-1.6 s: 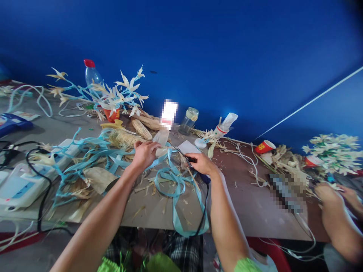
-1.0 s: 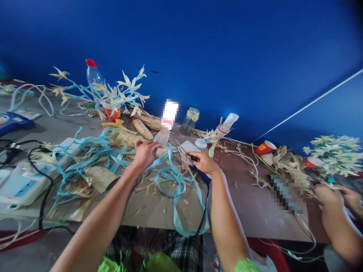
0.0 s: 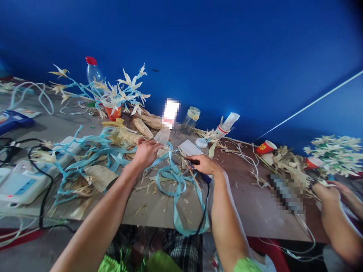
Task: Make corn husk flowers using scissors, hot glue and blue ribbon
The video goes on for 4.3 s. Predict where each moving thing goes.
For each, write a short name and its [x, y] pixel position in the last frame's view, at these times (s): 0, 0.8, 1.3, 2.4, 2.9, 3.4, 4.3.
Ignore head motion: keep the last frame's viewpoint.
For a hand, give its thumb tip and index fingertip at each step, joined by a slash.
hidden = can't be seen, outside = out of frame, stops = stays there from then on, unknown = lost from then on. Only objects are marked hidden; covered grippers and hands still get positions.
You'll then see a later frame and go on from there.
black-handled scissors: [189, 160] [189, 160] [182, 155] [177, 153] [174, 155] [174, 161] [174, 161]
narrow corn husk petal: [168, 148] [168, 148] [161, 134] hidden [167, 136] [175, 146] [180, 153]
left hand: [156, 149]/[163, 149] [157, 149]/[163, 150] [155, 140]/[157, 139] unknown
right hand: [188, 168]/[183, 159] [189, 166]/[184, 159] [179, 159]/[179, 153] [175, 158]/[180, 150] [173, 162]/[174, 163] [177, 150]/[175, 148] [193, 145]/[194, 151]

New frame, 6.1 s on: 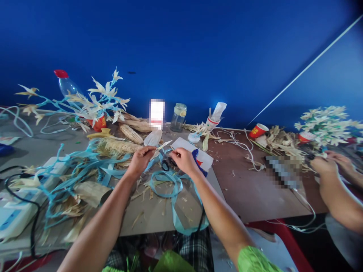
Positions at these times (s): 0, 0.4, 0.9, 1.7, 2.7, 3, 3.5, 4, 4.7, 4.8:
narrow corn husk petal: [162, 146] [159, 142] [157, 140] [151, 138] [159, 140] [161, 142] [164, 143] stops
right hand: [171, 153]/[172, 155] [166, 166]/[169, 161] [167, 166]/[170, 160] [168, 159]/[168, 159] [157, 162]/[161, 154] [157, 162]/[160, 154] [158, 158]/[163, 152] stops

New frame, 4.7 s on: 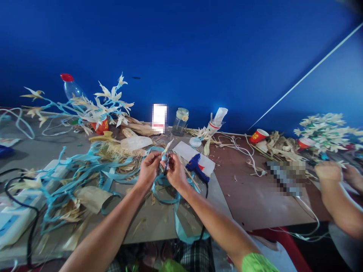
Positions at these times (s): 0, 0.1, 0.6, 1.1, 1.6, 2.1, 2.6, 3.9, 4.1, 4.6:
black-handled scissors: [167, 161] [168, 161] [169, 159] [170, 157] [167, 162] [166, 165] [166, 171] stops
narrow corn husk petal: [167, 147] [168, 147] [166, 148] [162, 146] [159, 145] [158, 145] [166, 149] [156, 145] [153, 144] [152, 144]
thin wooden stick: [192, 179] [192, 179] [192, 179] [192, 179] [192, 179] [192, 179] [192, 179] [192, 179] [192, 179] [181, 168]
left hand: [164, 156]/[164, 157] [164, 156]/[164, 157] [164, 156]/[165, 156] [159, 154]/[159, 153] [156, 153]/[156, 152] [157, 153]/[157, 151] [163, 156]/[163, 155] [157, 152]/[155, 153] [154, 152]/[153, 151] [153, 153]/[151, 152]
right hand: [162, 162]/[165, 157] [162, 162]/[166, 156] [163, 163]/[166, 157] [166, 161]/[169, 157] [169, 167]/[170, 163] [167, 170]/[166, 165] [167, 157]/[166, 154] [185, 146]/[185, 144] [188, 154]/[189, 151] [194, 172]/[197, 166]

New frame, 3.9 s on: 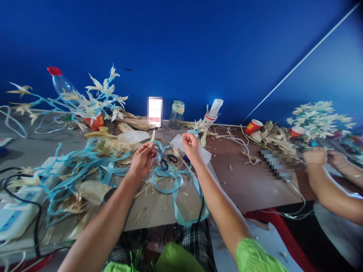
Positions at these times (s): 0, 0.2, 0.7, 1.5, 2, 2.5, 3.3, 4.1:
blue hot glue gun: [187, 159] [187, 159] [188, 158] [188, 151] [186, 153] [173, 154] [169, 152] [170, 153]
white paper sheet: [190, 149] [190, 149] [188, 147] [185, 138] [171, 146] [164, 147] [175, 145] [175, 145]
thin wooden stick: [183, 160] [183, 160] [178, 158] [169, 167] [170, 171] [164, 175] [168, 174] [168, 174]
right hand: [181, 139]/[181, 136] [184, 146]/[185, 143] [191, 163]/[194, 158] [192, 156]/[193, 151] [187, 152]/[187, 152] [178, 155]/[174, 151] [167, 159]/[165, 157] [167, 159]/[165, 161]

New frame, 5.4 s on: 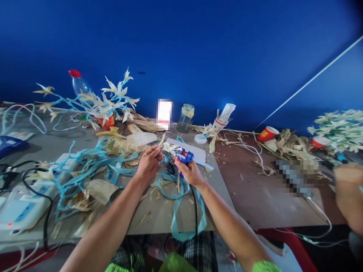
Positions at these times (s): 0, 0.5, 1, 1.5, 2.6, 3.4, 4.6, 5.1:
narrow corn husk petal: [162, 141] [161, 140] [161, 140] [161, 141] [170, 148] [172, 153] stops
blue hot glue gun: [185, 157] [184, 159] [189, 153] [186, 155] hidden [192, 149] stops
white paper sheet: [188, 151] [188, 151] [188, 151] [181, 149] [188, 151] stops
left hand: [162, 148]/[161, 148] [161, 148]/[161, 147] [162, 149]/[160, 147] [161, 149]/[159, 148] [167, 152]/[167, 153] [172, 156]/[171, 155] [173, 158]/[172, 160] [171, 155]/[171, 158]
right hand: [177, 161]/[174, 164] [176, 163]/[174, 168] [183, 157]/[184, 156] [186, 161]/[190, 154] [178, 144]/[175, 143] [177, 146]/[178, 151] [175, 148]/[176, 153] [176, 147]/[176, 153]

